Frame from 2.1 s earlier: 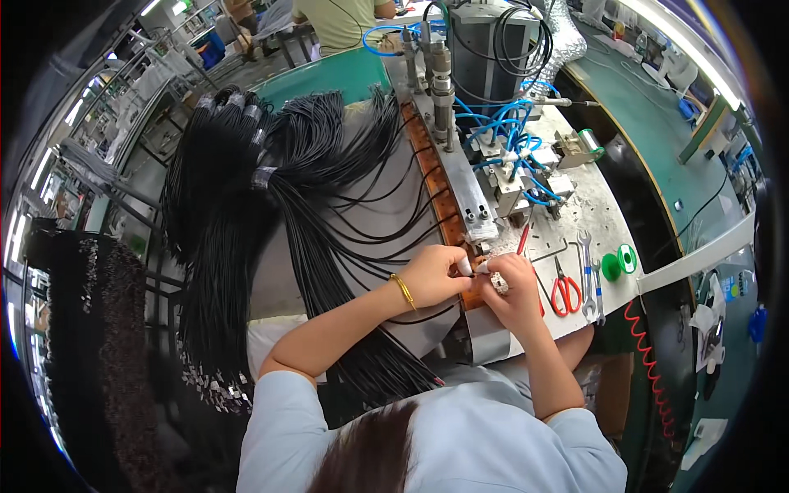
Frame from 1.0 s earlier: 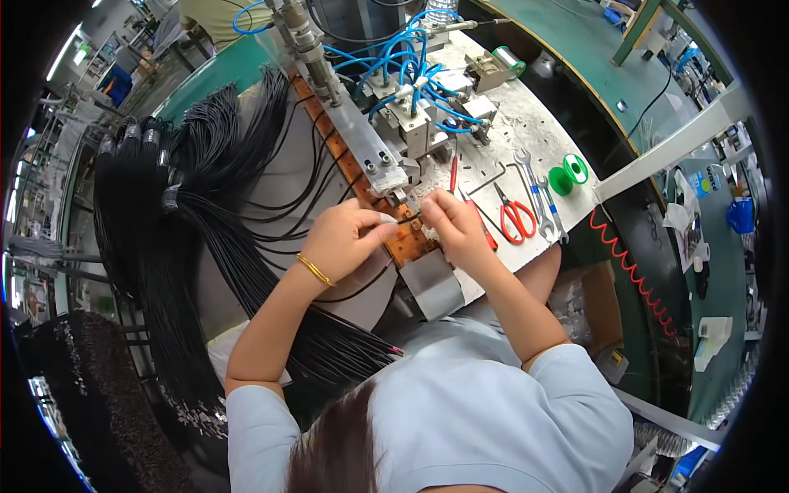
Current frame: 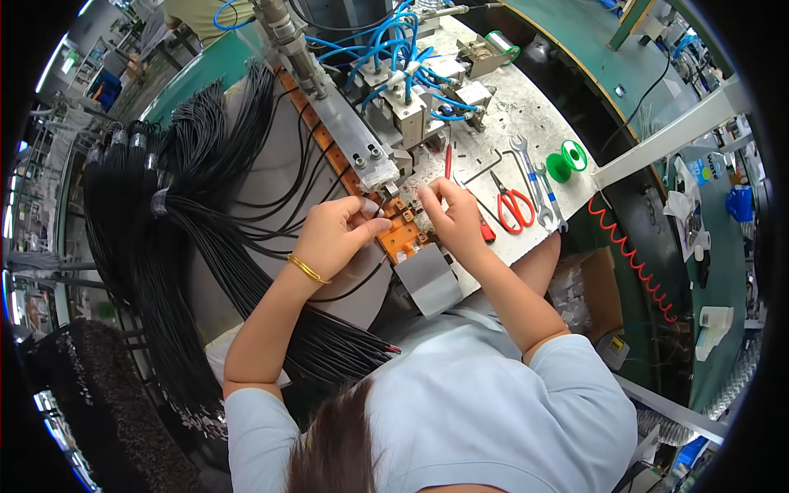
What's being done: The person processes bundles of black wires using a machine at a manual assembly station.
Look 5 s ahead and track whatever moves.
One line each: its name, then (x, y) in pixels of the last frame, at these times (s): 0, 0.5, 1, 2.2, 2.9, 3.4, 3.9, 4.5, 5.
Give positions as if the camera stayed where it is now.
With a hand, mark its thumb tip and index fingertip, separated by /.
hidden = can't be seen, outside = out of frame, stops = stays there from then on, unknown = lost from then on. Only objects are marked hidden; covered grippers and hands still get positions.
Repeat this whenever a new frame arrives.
single black cable: (359, 218) (363, 223) (360, 218) (352, 219) (361, 227) (364, 224) (364, 226) (385, 222) (367, 223)
left hand: (384, 224)/(374, 218) (388, 228)/(386, 228) (387, 226)/(386, 226) (380, 228)/(375, 235) (388, 226)/(379, 229) (394, 227)/(393, 231) (397, 228)/(397, 228) (378, 232)/(369, 228) (348, 217)/(341, 214)
right hand: (420, 195)/(429, 204) (404, 225)/(402, 218) (409, 218)/(407, 210) (408, 203)/(414, 201) (404, 225)/(404, 218) (406, 215)/(407, 216) (407, 213)/(412, 214) (412, 200)/(421, 207) (628, 375)/(673, 303)

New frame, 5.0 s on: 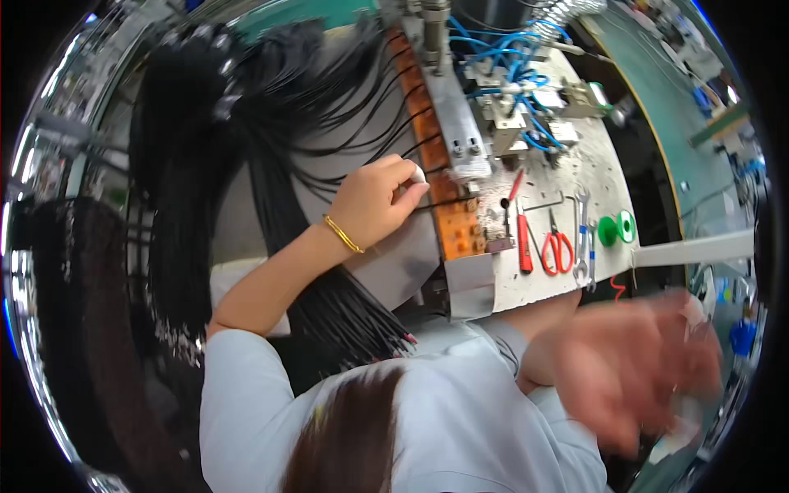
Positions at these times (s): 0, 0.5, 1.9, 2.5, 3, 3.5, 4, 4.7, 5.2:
small bunch of black cables: hidden hidden (412, 199) (428, 196) (429, 196) (421, 207) (419, 201) (418, 192) (423, 195)
left hand: (410, 195)/(403, 189) (252, 163)/(262, 155) (437, 206)/(424, 224) (451, 217)/(444, 213) (454, 214)/(450, 214) (426, 219)/(417, 208) (436, 213)/(424, 209) (441, 199)/(434, 205) (441, 209)/(434, 211)

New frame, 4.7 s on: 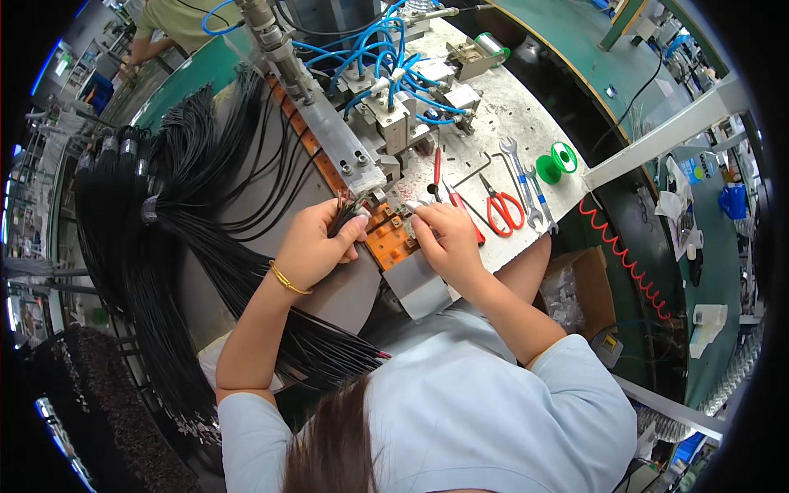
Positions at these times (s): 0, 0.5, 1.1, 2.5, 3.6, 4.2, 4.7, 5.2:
small bunch of black cables: (341, 218) (350, 218) (349, 229) (346, 218) (352, 227) (351, 224) (356, 230) (350, 223)
left hand: (365, 217)/(362, 224) (371, 225)/(366, 229) (380, 235)/(372, 242) (375, 221)/(366, 219) (368, 234)/(356, 234) (371, 230)/(361, 231) (381, 239)/(374, 239) (373, 234)/(368, 235)
right hand: (416, 221)/(416, 216) (412, 206)/(414, 205) (390, 229)/(392, 223) (404, 200)/(411, 203) (402, 207)/(405, 215) (401, 208)/(408, 205) (394, 230)/(396, 219) (393, 225)/(396, 222)

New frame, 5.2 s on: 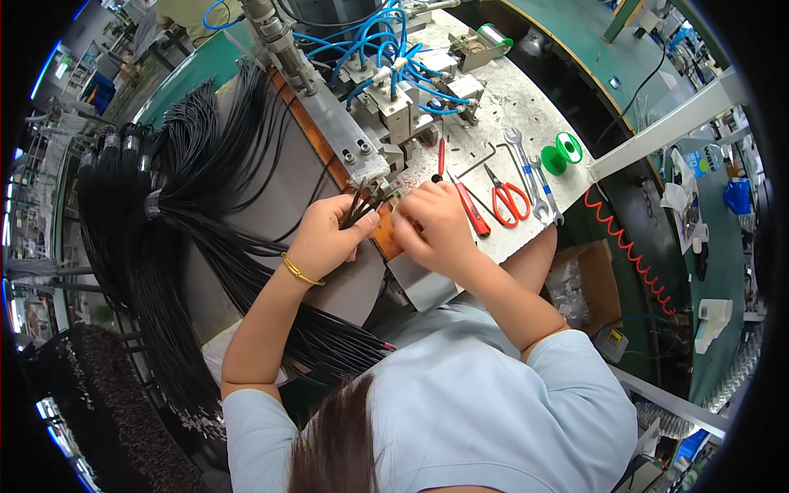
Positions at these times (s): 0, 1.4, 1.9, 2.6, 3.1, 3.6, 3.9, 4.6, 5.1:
right hand: (396, 215)/(400, 213) (390, 223)/(396, 215) (396, 209)/(400, 206) (405, 195)/(414, 199) (393, 212)/(394, 203) (395, 217)/(399, 209) (396, 208)/(401, 206) (407, 194)/(420, 200) (396, 206)/(404, 204)

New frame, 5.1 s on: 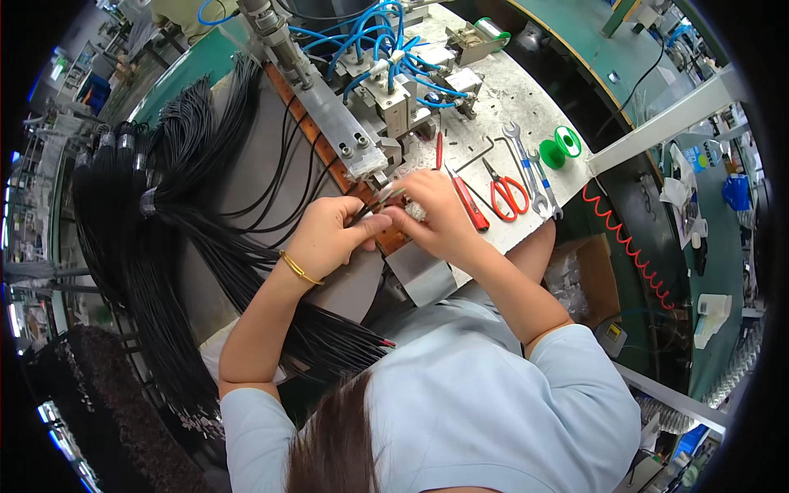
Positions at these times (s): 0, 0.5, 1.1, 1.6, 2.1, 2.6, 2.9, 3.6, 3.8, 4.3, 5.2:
small bunch of black cables: (361, 213) (357, 209) (330, 198) (357, 213) (353, 213) (352, 207) (356, 211) (345, 209) (356, 216) (357, 210) (356, 218)
left hand: (384, 219)/(370, 231) (381, 219)/(374, 219) (351, 206)/(340, 209) (368, 214)/(357, 206) (378, 219)/(369, 225) (382, 219)/(374, 220) (379, 218)/(369, 222) (364, 209)/(349, 209) (369, 215)/(352, 209) (377, 219)/(373, 221) (372, 217)/(365, 215)
right hand: (394, 199)/(403, 197) (389, 210)/(392, 203) (396, 207)/(403, 208) (405, 192)/(411, 195) (390, 204)/(395, 198) (396, 202)/(398, 197) (395, 201)/(400, 201) (404, 187)/(412, 193) (402, 188)/(411, 194) (393, 207)/(398, 200) (393, 206)/(400, 203)

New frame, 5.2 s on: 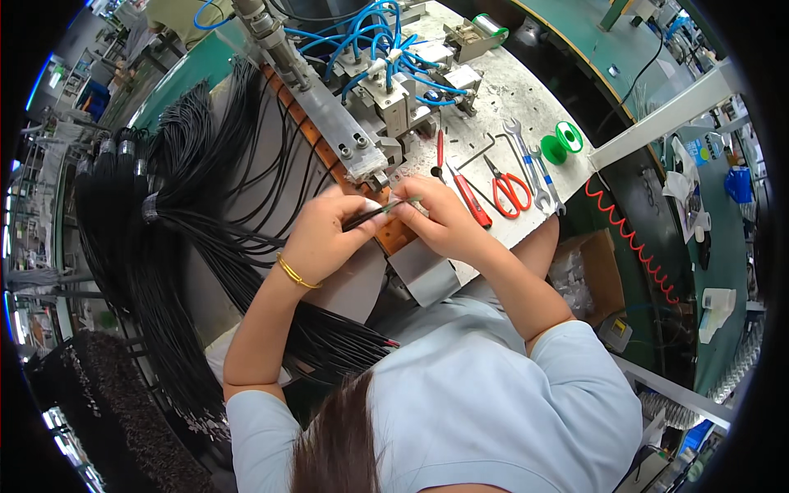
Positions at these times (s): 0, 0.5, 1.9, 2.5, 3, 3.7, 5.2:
small bunch of black cables: (359, 219) (353, 214) (363, 217) (350, 212) (346, 205) (362, 213) (358, 219)
right hand: (395, 207)/(402, 203) (407, 191)/(416, 194) (400, 213)/(406, 205) (409, 190)/(415, 200) (411, 187)/(417, 192) (395, 209)/(396, 203) (395, 208)/(400, 202)

